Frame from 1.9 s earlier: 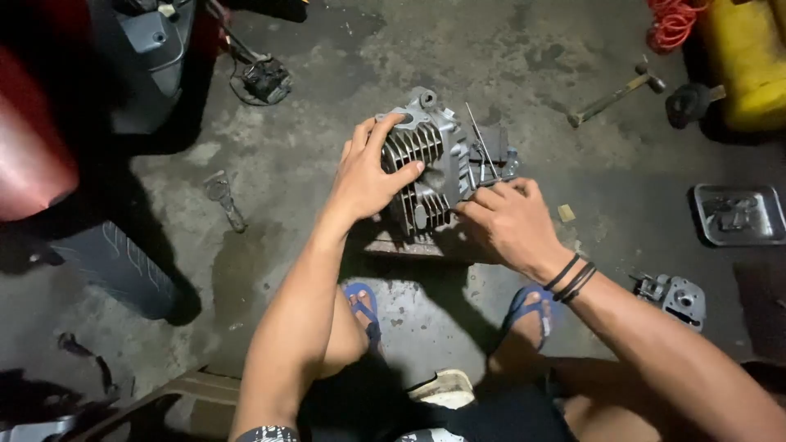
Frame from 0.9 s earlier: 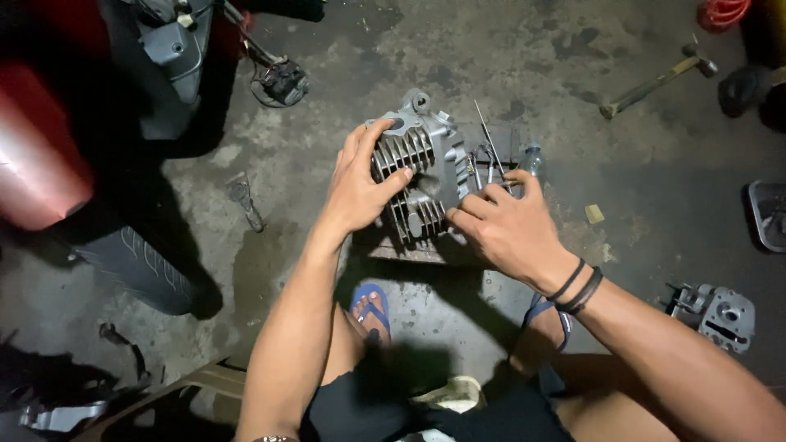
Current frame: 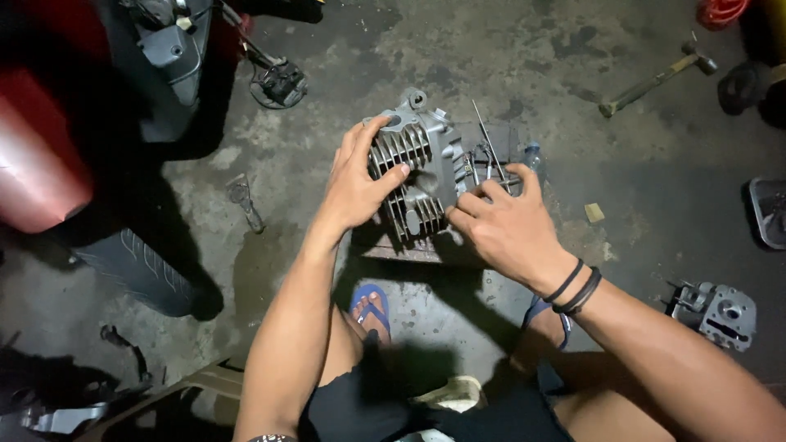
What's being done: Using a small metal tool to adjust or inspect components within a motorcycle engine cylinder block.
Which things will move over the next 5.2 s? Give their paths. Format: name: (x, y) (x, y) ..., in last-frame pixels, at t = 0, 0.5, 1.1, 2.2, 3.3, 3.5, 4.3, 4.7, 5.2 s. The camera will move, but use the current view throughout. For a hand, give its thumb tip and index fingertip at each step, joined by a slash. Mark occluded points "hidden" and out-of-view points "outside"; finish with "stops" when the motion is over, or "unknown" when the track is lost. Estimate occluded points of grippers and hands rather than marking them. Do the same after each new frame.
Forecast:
right hand: (461, 218)/(460, 218) (460, 213)/(459, 217) (463, 222)/(464, 218) (458, 220)/(455, 216) (458, 212)/(450, 208) (455, 210)/(445, 209) (456, 205)/(453, 203) (459, 213)/(456, 216) (459, 216)/(456, 211)

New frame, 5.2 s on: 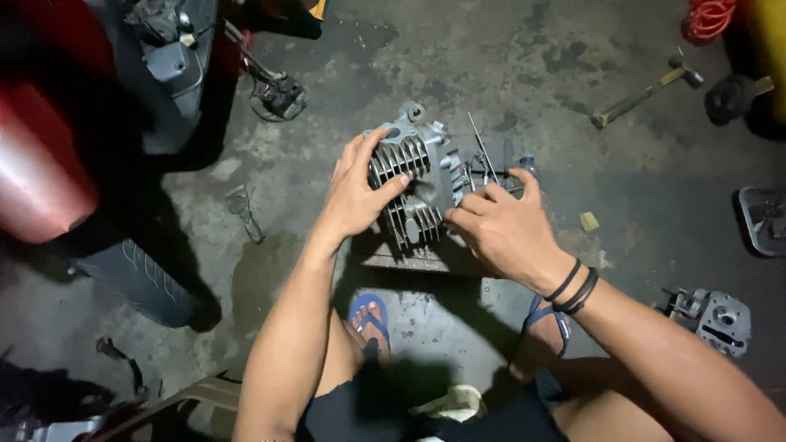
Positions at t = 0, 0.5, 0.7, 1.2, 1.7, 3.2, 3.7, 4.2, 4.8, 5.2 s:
right hand: (460, 223)/(457, 218) (452, 226)/(452, 223) (451, 224)/(451, 220) (456, 224)/(458, 219) (456, 227)/(456, 224) (451, 207)/(454, 202) (452, 214)/(449, 209) (452, 207)/(449, 200) stops

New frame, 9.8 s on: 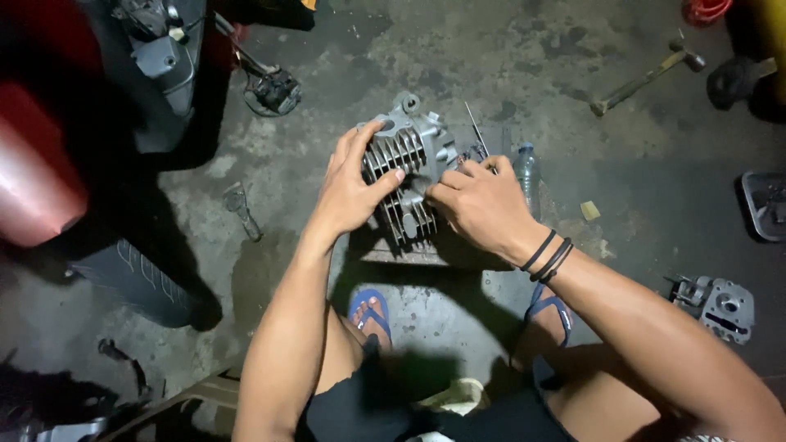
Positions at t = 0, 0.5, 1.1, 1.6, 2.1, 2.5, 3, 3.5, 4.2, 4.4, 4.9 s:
small thin metal tool: hidden hidden hidden hidden hidden hidden hidden hidden (466, 188) (464, 200) (446, 203)
right hand: (438, 199)/(440, 197) (437, 192)/(443, 194) (438, 192)/(443, 194) (435, 195)/(441, 196) (448, 219)/(448, 218) (445, 222)/(446, 216) (442, 220)/(443, 212) (446, 201)/(452, 200) (484, 196)/(482, 189) (489, 207)/(485, 197) (461, 204)/(455, 191)

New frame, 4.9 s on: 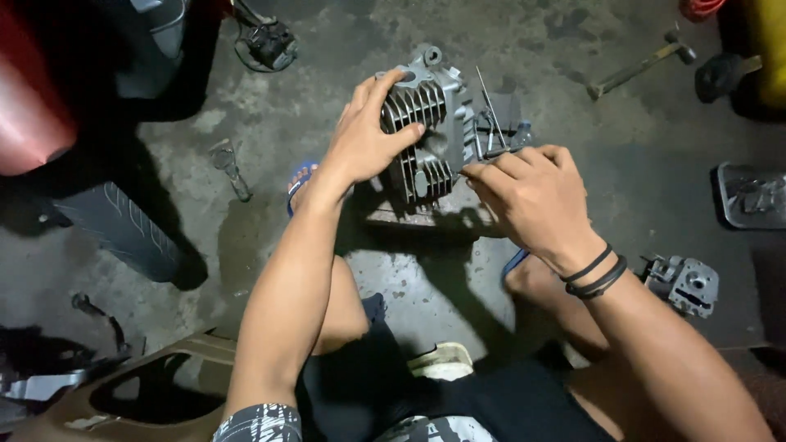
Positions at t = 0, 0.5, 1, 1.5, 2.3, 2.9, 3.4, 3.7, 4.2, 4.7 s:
small thin metal tool: (461, 177) (456, 192) (459, 194) (453, 194) (453, 197) (452, 197) hidden hidden hidden hidden
left hand: (415, 131)/(400, 73) (421, 134)/(404, 78) (420, 141)/(403, 82) (423, 145)/(406, 85) stops
right hand: (476, 180)/(472, 166) (463, 200)/(464, 195) (466, 199)/(463, 193) (468, 208)/(460, 195) (465, 199)/(459, 195) (463, 203)/(459, 199) (457, 199)/(454, 199) (456, 199)/(455, 199) (456, 194)/(450, 193) (452, 205)/(447, 197)

